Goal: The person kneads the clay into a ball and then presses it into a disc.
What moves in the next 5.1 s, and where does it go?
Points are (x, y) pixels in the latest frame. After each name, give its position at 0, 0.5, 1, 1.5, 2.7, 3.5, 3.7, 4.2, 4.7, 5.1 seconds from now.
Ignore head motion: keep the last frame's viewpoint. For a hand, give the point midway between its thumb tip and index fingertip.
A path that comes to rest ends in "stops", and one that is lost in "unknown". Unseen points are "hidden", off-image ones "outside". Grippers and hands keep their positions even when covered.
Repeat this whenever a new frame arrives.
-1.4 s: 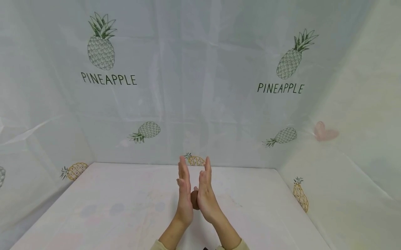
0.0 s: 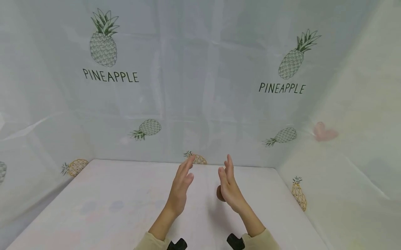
left hand: (193, 166) (195, 178) (192, 186) (191, 192) (191, 196) (190, 197) (189, 198) (189, 198) (188, 196) (188, 195)
right hand: (225, 163) (223, 166) (216, 183) (214, 188) (210, 196) (208, 196) (207, 196) (207, 194) (207, 191) (206, 191)

